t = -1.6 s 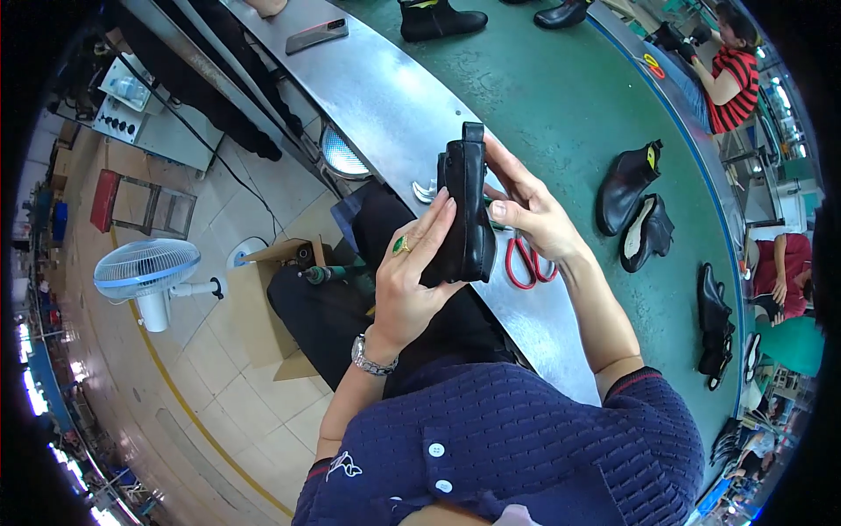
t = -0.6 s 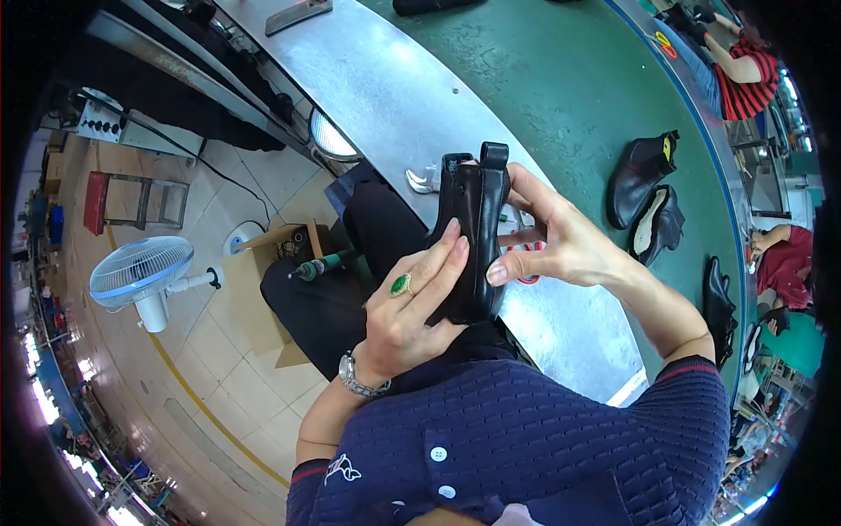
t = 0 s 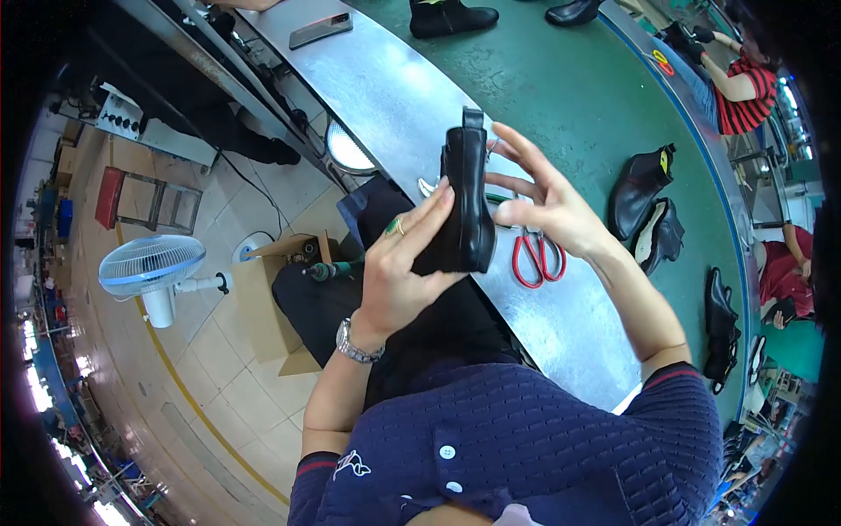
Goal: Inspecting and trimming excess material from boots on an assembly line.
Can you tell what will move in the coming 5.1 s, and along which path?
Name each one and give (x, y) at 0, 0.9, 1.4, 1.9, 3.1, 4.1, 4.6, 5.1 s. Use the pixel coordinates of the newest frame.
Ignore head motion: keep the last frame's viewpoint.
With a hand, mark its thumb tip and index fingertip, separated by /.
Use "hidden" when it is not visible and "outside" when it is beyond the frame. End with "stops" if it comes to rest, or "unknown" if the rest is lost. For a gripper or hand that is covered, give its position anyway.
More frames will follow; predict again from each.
black leather ankle boot: (463, 200) (502, 213) (535, 232) (462, 205) (594, 163) stops
black leather ankle boot: (451, 18) (451, 18) (451, 18) (451, 18) (451, 18) (456, 69) (374, 261) (315, 336)
green-handled lasting pliers: (491, 199) (491, 199) (491, 199) (491, 199) (491, 199) (491, 199) (491, 199) (453, 185)
left hand: (463, 264)/(455, 192) (511, 289)/(476, 193) (553, 228)/(523, 186) (438, 177)/(471, 172) (434, 212)/(435, 202) (438, 210)/(393, 145) (401, 323)/(347, 238) (292, 339)/(301, 322)
right hand: (500, 221)/(497, 135) (556, 227)/(526, 197) (568, 233)/(586, 230) (495, 230)/(490, 195) (557, 136)/(568, 129) (477, 7)/(483, 28) (425, 162)/(423, 150) (465, 200)/(468, 194)

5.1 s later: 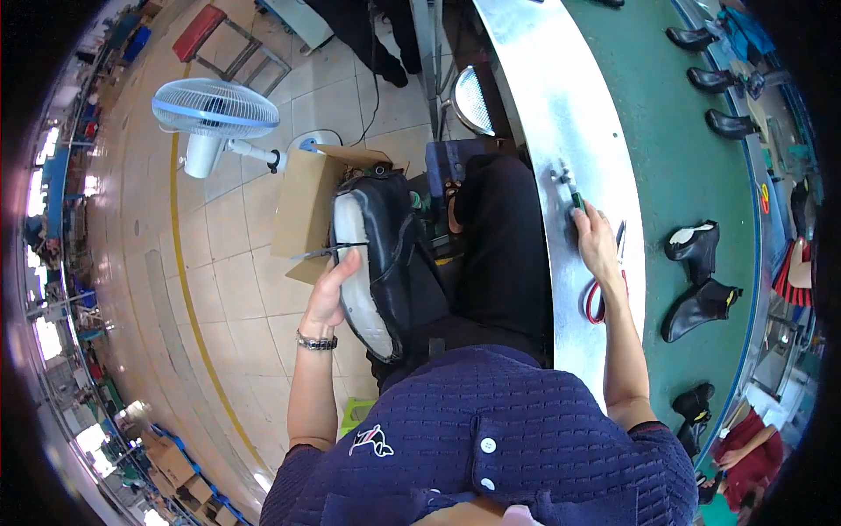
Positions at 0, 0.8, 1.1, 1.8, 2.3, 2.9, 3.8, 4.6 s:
black leather ankle boot: (376, 263) (442, 254) (437, 249) (445, 244) (440, 245) (418, 253) (439, 246) (428, 248)
green-handled lasting pliers: (574, 195) (443, 205) (456, 199) (412, 121) (420, 172) (581, 212) stops
red-handled scissors: (602, 292) (602, 292) (602, 292) (602, 292) (602, 292) (609, 280) (452, 284) (589, 269)
thin black zip tie: (339, 247) (389, 223) (411, 212) (417, 211) (411, 211) (398, 213) (412, 209) hidden
left hand: (351, 254)/(362, 241) (402, 191)/(387, 168) (385, 189)/(387, 171) (389, 200)/(394, 176) (387, 199)/(392, 176) (378, 203)/(363, 168) (394, 215)/(393, 217) (306, 221)/(288, 210)
right hand: (575, 213)/(576, 209) (442, 217)/(439, 188) (457, 221)/(447, 181) (437, 181)/(410, 128) (457, 197)/(429, 141) (606, 290)/(624, 281) (471, 289)/(474, 331) (582, 274)/(594, 276)

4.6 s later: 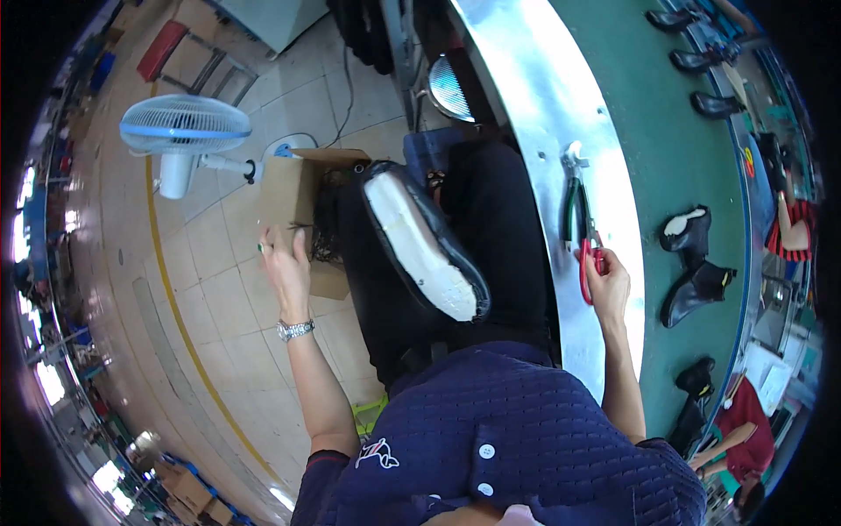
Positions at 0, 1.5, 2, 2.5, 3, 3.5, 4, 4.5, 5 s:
black leather ankle boot: (423, 245) (455, 167) (452, 166) (450, 164) (449, 162) (458, 151) (472, 157) stops
green-handled lasting pliers: (574, 193) (512, 169) (517, 121) (519, 130) (518, 128) (469, 122) (494, 140) (462, 126) (468, 160)
red-handled scissors: (590, 252) (606, 272) stops
left hand: (295, 230)/(275, 221) (470, 193)/(455, 134) (470, 191)/(462, 142) (472, 184)/(462, 138) (471, 182)/(459, 138) (464, 177)/(449, 142) (462, 189)/(441, 136) (452, 186)/(439, 154) (462, 193)/(441, 158)
right hand: (581, 257)/(593, 257) (512, 187)/(500, 140) (525, 158)/(503, 110) (520, 140)/(511, 99) (517, 143)/(505, 104) (504, 155)/(480, 100) (516, 170)/(492, 116) (492, 162)/(460, 98) (491, 182)/(462, 128)

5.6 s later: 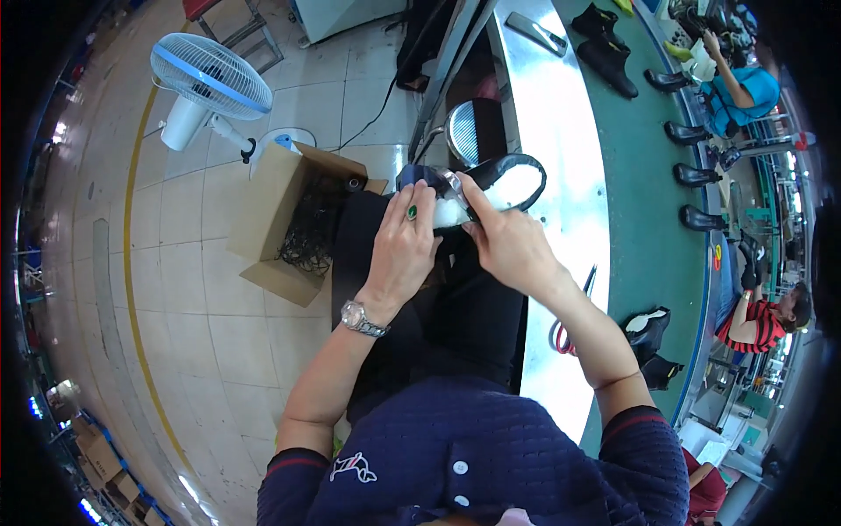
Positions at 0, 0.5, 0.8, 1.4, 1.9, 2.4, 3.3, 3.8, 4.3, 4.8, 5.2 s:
black leather ankle boot: (469, 196) (413, 273) (408, 268) (437, 273) (431, 280) (430, 272) (423, 267) (427, 264) (425, 268) (421, 271) (413, 272)
green-handled lasting pliers: (463, 200) (493, 273) (434, 287) (435, 303) (412, 220) (408, 233) (401, 261) (379, 335) (380, 318) (395, 293) (373, 271)
left hand: (430, 237)/(431, 188) (412, 292)/(376, 254) (372, 273)/(368, 273) (382, 257)/(408, 236) (407, 254)/(404, 220) (408, 261)/(402, 224) (389, 274)/(395, 247) (417, 329)/(390, 244) (419, 336)/(394, 251) (405, 311)/(389, 259) (401, 295)/(392, 253)
right hand: (477, 221)/(470, 169) (498, 290)/(483, 239) (453, 305)/(431, 257) (462, 318)/(420, 278) (452, 236)/(405, 192) (436, 256)/(395, 209) (442, 283)/(396, 241) (439, 322)/(371, 309) (433, 324)/(381, 291) (440, 310)/(395, 271) (429, 290)/(380, 247)

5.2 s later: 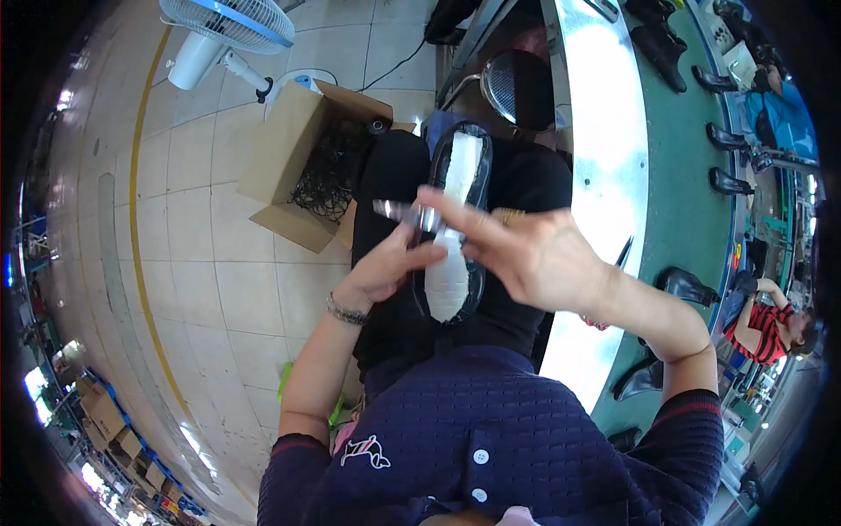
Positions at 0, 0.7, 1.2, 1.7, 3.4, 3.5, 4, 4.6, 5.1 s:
black leather ankle boot: (455, 224) (467, 239) (463, 261) (468, 244) (681, 261) stops
black leather ankle boot: (658, 55) (658, 55) (658, 55) (658, 55) (674, 80) (663, 73) (677, 125) (562, 243) (425, 241)
green-handled lasting pliers: (427, 218) (562, 287) (534, 322) (597, 239) (612, 248) (612, 248) (612, 248) (612, 248) (594, 235)
left hand: (443, 248)/(432, 201) (475, 310)/(462, 183) (515, 236)/(493, 214) (518, 222)/(502, 208) (559, 238)/(566, 228) (556, 235)/(563, 226) (570, 226)/(576, 191) (494, 307)/(516, 212) (412, 224)/(402, 208)
right hand: (482, 246)/(437, 191) (542, 305)/(543, 284) (520, 301)/(522, 345) (588, 242)/(591, 247) (650, 42)/(666, 43) (644, 36)/(656, 41) (718, 117)/(709, 121) (614, 207)/(616, 192) (594, 247)/(596, 237)

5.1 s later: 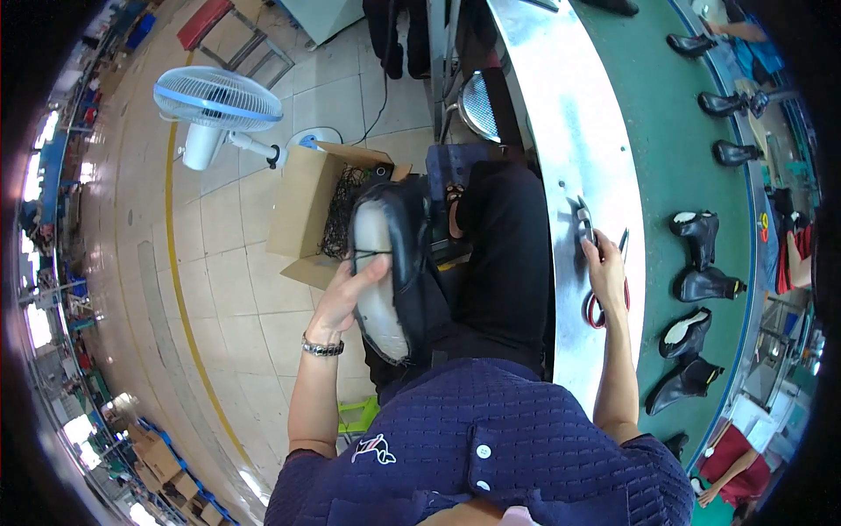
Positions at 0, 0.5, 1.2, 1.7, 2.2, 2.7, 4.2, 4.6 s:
black leather ankle boot: (390, 274) (424, 255) (431, 256) (429, 255) (426, 257) (425, 255) stops
green-handled lasting pliers: (587, 231) (480, 230) (451, 209) (411, 177) (393, 167) (559, 184) (560, 223) (560, 223)
red-handled scissors: (602, 299) (602, 299) (602, 299) (602, 299) (602, 299) (602, 299) (479, 304) (484, 305)
thin black zip tie: (369, 252) (419, 218) (418, 216) (424, 217) (417, 218) (410, 218) (410, 214) (417, 214)
left hand: (381, 260)/(383, 247) (416, 225)/(401, 199) (401, 202)/(401, 168) (400, 215)/(405, 178) (393, 210)/(394, 177) (381, 214)/(399, 168) (410, 236)/(386, 202) (405, 216)/(401, 214)
right hand: (588, 244)/(592, 232) (483, 249)/(476, 198) (457, 227)/(456, 181) (455, 191)/(430, 134) (436, 195)/(408, 123) (551, 205)/(574, 170) (478, 301)/(485, 348) (487, 290)/(470, 340)

